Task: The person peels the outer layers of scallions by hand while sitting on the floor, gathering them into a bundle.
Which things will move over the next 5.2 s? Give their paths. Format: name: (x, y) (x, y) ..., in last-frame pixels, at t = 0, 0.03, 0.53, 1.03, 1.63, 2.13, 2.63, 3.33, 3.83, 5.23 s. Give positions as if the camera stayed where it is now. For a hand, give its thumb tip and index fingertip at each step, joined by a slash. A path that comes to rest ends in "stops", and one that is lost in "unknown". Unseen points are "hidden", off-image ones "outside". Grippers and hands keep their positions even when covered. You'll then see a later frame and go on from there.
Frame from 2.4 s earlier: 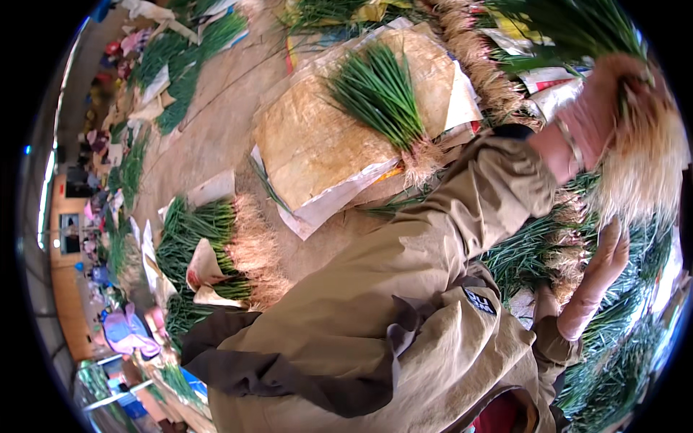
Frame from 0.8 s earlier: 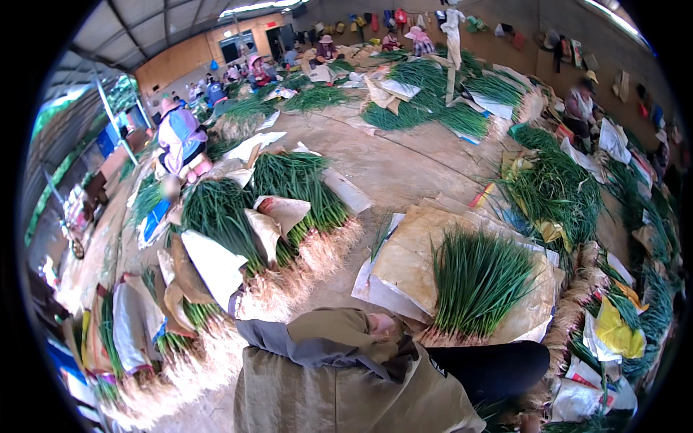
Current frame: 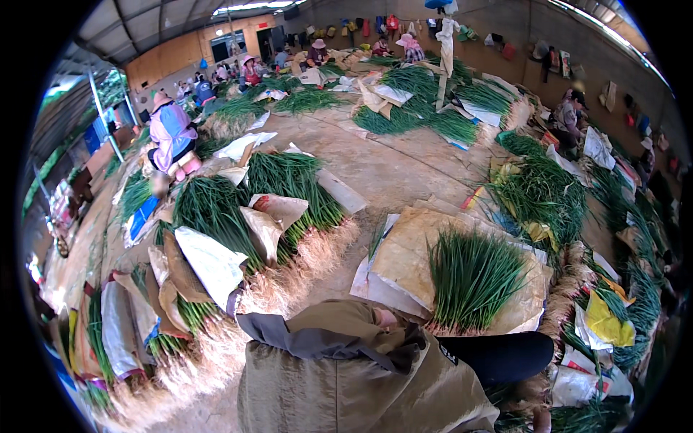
left hand: (357, 338)/(355, 341) (357, 338)/(355, 341) (347, 335)/(346, 338) (412, 304)/(409, 305) (476, 344)/(472, 344) (540, 345)/(543, 346) unknown
right hand: (546, 385)/(547, 380) (546, 385)/(547, 380) (560, 401)/(561, 397) outside outside outside outside outside outside outside

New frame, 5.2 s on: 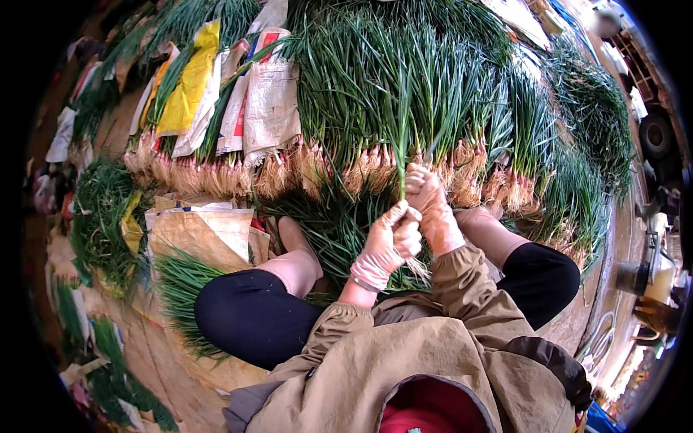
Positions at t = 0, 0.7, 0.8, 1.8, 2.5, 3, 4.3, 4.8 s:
small bunch of scallions: (403, 168) (370, 164) (393, 176) (390, 175) (341, 170) (345, 173) (345, 184) (373, 179)
left hand: (400, 201)/(414, 215) (386, 195)/(395, 185) (400, 203)/(414, 206) (390, 202)/(403, 213) (356, 201)/(377, 197) (381, 197)/(389, 189) (375, 202)/(390, 198) (398, 205)/(405, 208)
right hand: (411, 169)/(409, 173) (429, 135)/(423, 140) (414, 175)/(404, 177) (406, 175)/(392, 182) (413, 188)/(421, 184) (408, 132)/(415, 138) (408, 197)/(417, 202) (404, 186)/(406, 194)

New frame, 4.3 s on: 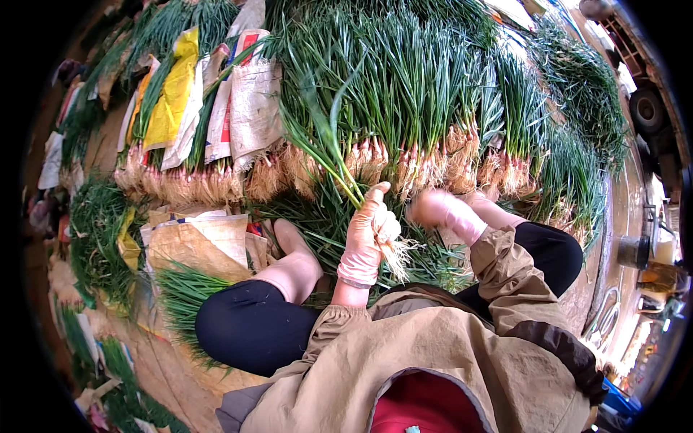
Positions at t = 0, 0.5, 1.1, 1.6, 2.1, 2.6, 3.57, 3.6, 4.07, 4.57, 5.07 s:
small bunch of scallions: (344, 179) (373, 172) (405, 176) (358, 169) (376, 179) (371, 180) (368, 172) (369, 173) (361, 174) (369, 173) (358, 177)
left hand: (377, 195)/(392, 190) (399, 197)/(408, 199) (412, 206)/(423, 220) (393, 194)/(394, 182) (401, 199)/(416, 205) (390, 196)/(403, 201) (395, 191)/(402, 193) (396, 193)/(403, 196) (392, 197)/(403, 207) (398, 190)/(408, 194) (392, 191)/(397, 182)
right hand: (409, 187)/(418, 192) (405, 177)/(407, 185) (401, 164)/(393, 170) (420, 132)/(422, 141) (413, 170)/(401, 178) (412, 157)/(412, 164) (396, 176)/(398, 179) (396, 177)/(395, 178) (399, 160)/(392, 164) (409, 178)/(393, 182) (519, 139)/(531, 135)

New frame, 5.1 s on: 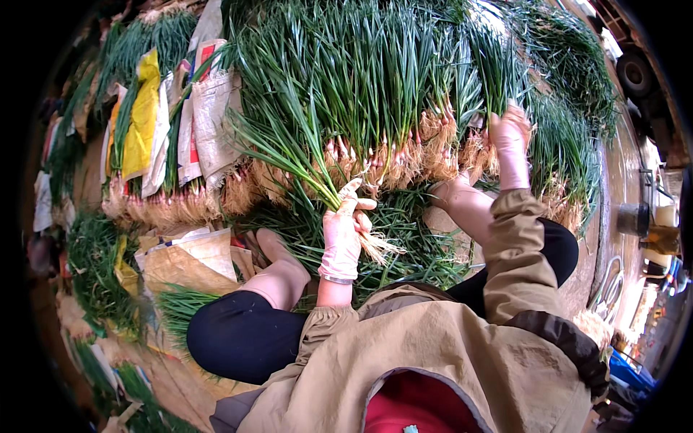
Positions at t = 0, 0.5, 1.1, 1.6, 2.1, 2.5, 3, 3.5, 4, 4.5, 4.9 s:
small bunch of scallions: (319, 184) (339, 177) (344, 182) (352, 179) (321, 177) (315, 183) (342, 181) (334, 183) (307, 186) (313, 189) (329, 178)
left hand: (356, 194)/(362, 182) (370, 190)/(377, 189) (362, 196)/(380, 198) (367, 199)/(386, 204) (358, 191)/(368, 185) (349, 196)/(353, 182) (371, 200)/(375, 198) (360, 194)/(375, 197) (335, 190)/(345, 188) (342, 195)/(354, 198) (368, 197)/(373, 191)
right hand: (494, 115)/(507, 109) (375, 173)/(374, 179) (387, 210)/(395, 210) (391, 155)/(380, 161) (498, 126)/(488, 121) (461, 109)/(466, 116) (368, 186)/(372, 188) (392, 199)/(398, 199) (364, 167)/(373, 169) (378, 151)/(379, 162) (409, 149)/(406, 153)

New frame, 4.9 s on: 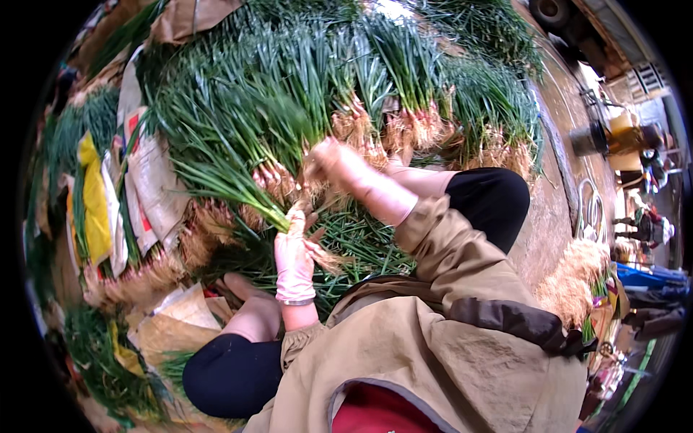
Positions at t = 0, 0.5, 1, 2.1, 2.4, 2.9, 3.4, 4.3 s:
small bunch of scallions: (263, 206) (245, 222) (273, 208) (270, 210) (269, 208) (274, 209) (246, 212) (223, 234)
left hand: (302, 212)/(308, 205) (282, 215)/(284, 204) (301, 214)/(311, 216) (295, 217)/(305, 220) (300, 213)/(310, 210) (313, 224)/(313, 221) (267, 226)/(275, 236) (250, 222)/(265, 211)
right hand: (328, 155)/(328, 160) (424, 108)/(429, 102) (293, 184)/(290, 195) (284, 174)/(279, 179) (355, 230)/(359, 221) (293, 206)/(298, 202) (303, 190)/(310, 193) (315, 191)/(327, 193)

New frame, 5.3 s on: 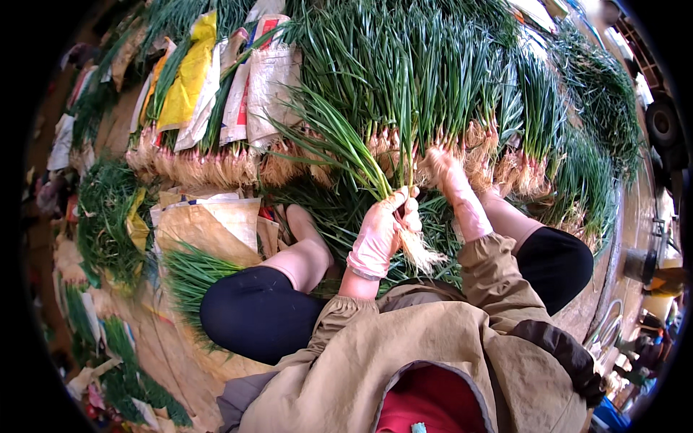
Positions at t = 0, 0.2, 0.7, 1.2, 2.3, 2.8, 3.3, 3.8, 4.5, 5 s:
small bunch of scallions: (374, 173) (357, 174) (375, 167) (361, 167) (356, 168) (359, 177) (347, 173) (347, 174) (362, 181) (372, 182)
left hand: (400, 190)/(415, 192) (399, 188)/(412, 193) (401, 184)/(417, 189) (398, 187)/(408, 185) (386, 186)/(396, 193) (389, 193)/(403, 198) (378, 189)/(391, 187) (375, 188)/(388, 182) (384, 194)/(401, 198) (396, 196)/(413, 197)
right hand: (423, 152)/(414, 165) (409, 144)/(387, 149) (430, 142)/(424, 148) (519, 159)/(515, 155) (381, 169)/(379, 163) (426, 139)/(412, 144) (438, 129)/(437, 136) (435, 243)/(444, 237) (394, 166)/(387, 176) (409, 149)/(402, 154)

